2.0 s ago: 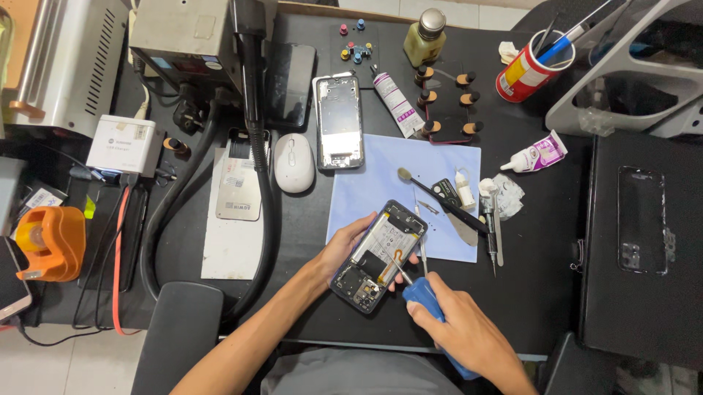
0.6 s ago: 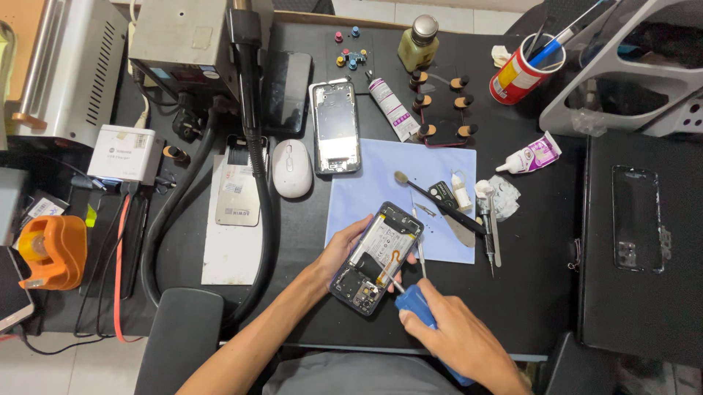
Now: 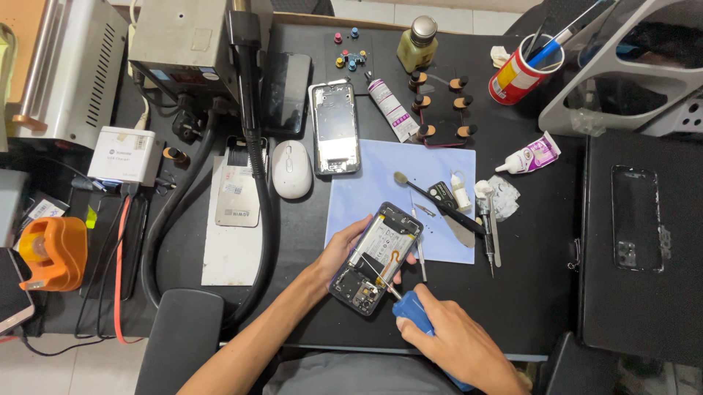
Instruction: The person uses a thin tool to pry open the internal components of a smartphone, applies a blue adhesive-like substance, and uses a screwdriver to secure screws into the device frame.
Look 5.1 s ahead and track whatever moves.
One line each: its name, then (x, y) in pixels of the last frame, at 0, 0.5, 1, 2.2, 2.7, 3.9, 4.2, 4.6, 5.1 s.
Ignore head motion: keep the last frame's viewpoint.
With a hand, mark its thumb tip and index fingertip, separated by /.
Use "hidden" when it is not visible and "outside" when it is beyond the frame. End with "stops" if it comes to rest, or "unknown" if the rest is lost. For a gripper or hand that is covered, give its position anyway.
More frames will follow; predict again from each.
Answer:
right hand: (401, 321)/(422, 313) (401, 323)/(421, 314) (399, 324)/(418, 314) (396, 335)/(413, 308) (398, 333)/(413, 306) (399, 321)/(413, 300) (398, 323)/(416, 309) (397, 322)/(414, 305) (397, 323)/(413, 303)

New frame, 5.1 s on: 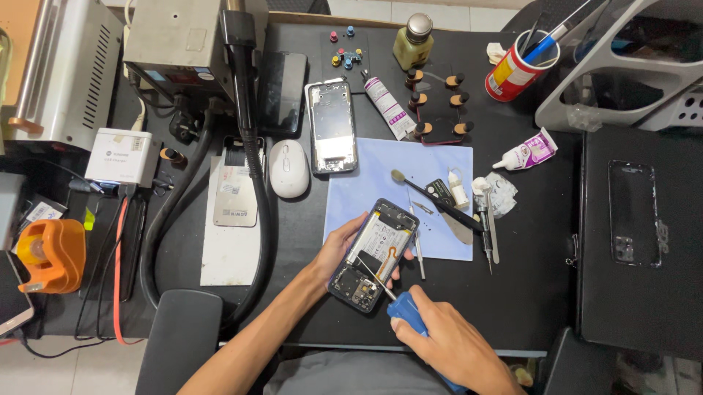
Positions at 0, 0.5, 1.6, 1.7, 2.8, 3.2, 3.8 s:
blue electric tool with thin metal shaft: (416, 325) (417, 322) (415, 320) (416, 320) (415, 334) (413, 340) (414, 333)
right hand: (396, 322)/(412, 301) (395, 316)/(412, 295) (396, 317)/(412, 295) (396, 316)/(413, 295) (395, 338)/(410, 306) (391, 348)/(403, 319) (395, 338)/(411, 308)

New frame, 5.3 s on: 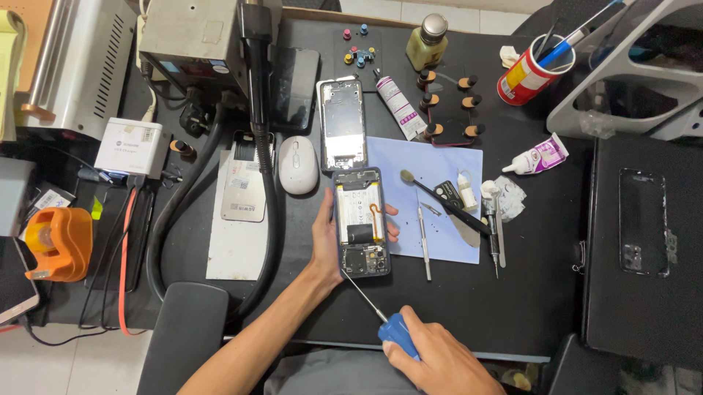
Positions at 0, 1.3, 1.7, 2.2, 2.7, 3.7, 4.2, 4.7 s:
blue electric tool with thin metal shaft: (405, 346) (395, 343) (388, 332) (387, 324) (388, 322) (398, 321) (398, 319) (397, 325)
left hand: (327, 188)/(385, 197) (322, 189)/(381, 200) (325, 192)/(385, 206) (325, 192)/(384, 204) (330, 194)/(387, 206) (350, 205)/(392, 206) (366, 245)/(399, 221) (371, 233)/(399, 221)
right hand: (387, 346)/(405, 322) (377, 341)/(394, 311) (370, 323)/(386, 304) (366, 312)/(380, 302) (365, 305)/(373, 301) (377, 299)/(378, 293) (378, 296)/(378, 295) (376, 306)/(377, 297)

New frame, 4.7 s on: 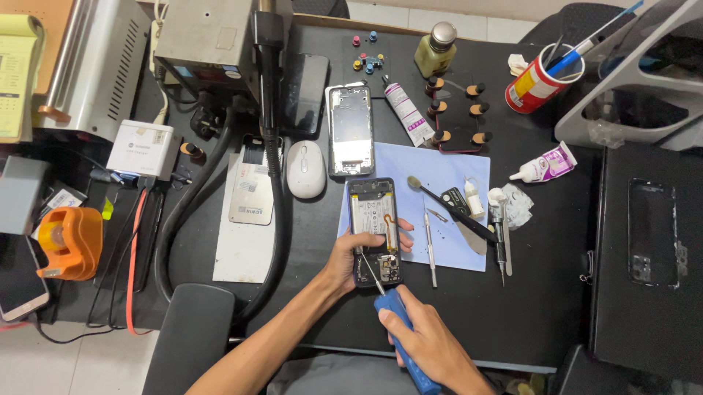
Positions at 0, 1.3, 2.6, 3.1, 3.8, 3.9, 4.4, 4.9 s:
blue electric tool with thin metal shaft: (402, 331) (423, 342) (406, 327) (406, 318) stops
left hand: (376, 238)/(405, 227) (344, 193)/(395, 205) (340, 195)/(398, 209) (343, 195)/(402, 215) stops
right hand: (381, 312)/(382, 303) (403, 353)/(417, 325) (384, 317)/(404, 298) (381, 306)/(398, 297) stops

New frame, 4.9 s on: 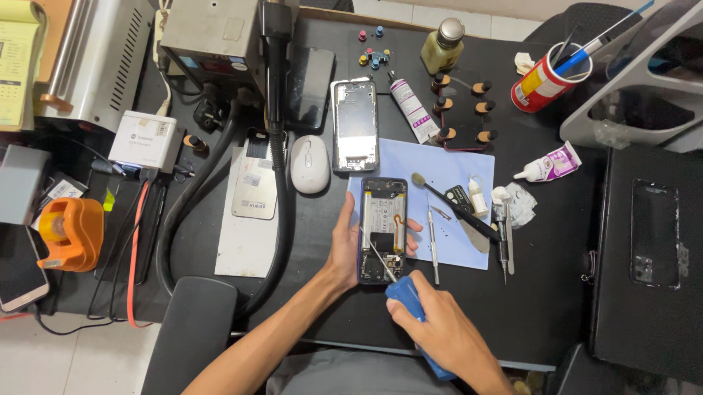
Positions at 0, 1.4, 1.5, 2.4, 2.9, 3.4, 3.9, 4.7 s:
opened smartphone with exposed battery: (382, 230) (378, 228) (374, 222) (372, 193) (383, 205) (385, 210) stops
blue electric tool with thin metal shaft: (415, 315) (443, 297) (441, 301) (437, 289) (435, 290) (435, 294) (432, 293) (428, 289)
left hand: (344, 194)/(410, 214) (336, 183)/(407, 197) (341, 180)/(402, 192) (340, 176)/(393, 187) (356, 185)/(405, 201) (362, 189)/(408, 207) stops
right hand: (390, 304)/(406, 298) (441, 286)/(417, 272) (434, 296)/(414, 277) (422, 304)/(426, 265) (423, 306)/(429, 267) (425, 309)/(425, 271) (422, 307)/(426, 268) (417, 303)/(423, 266)

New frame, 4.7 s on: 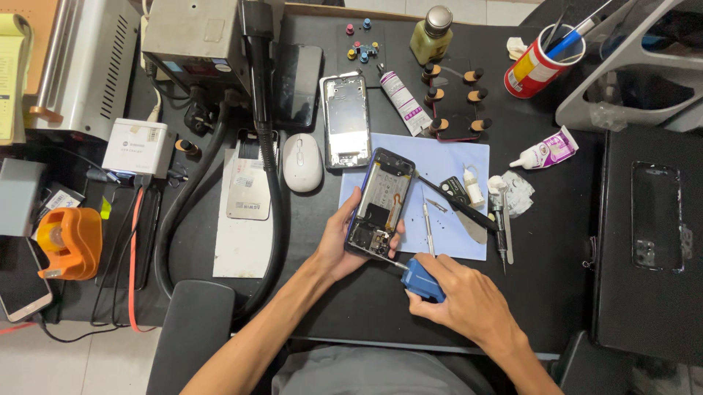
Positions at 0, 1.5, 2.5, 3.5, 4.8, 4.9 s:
blue electric tool with thin metal shaft: (424, 282) (461, 295) (448, 305) (457, 289) stops
right hand: (413, 297)/(418, 259) (447, 312)/(452, 280) (434, 324)/(434, 289) (442, 306)/(446, 266) stops

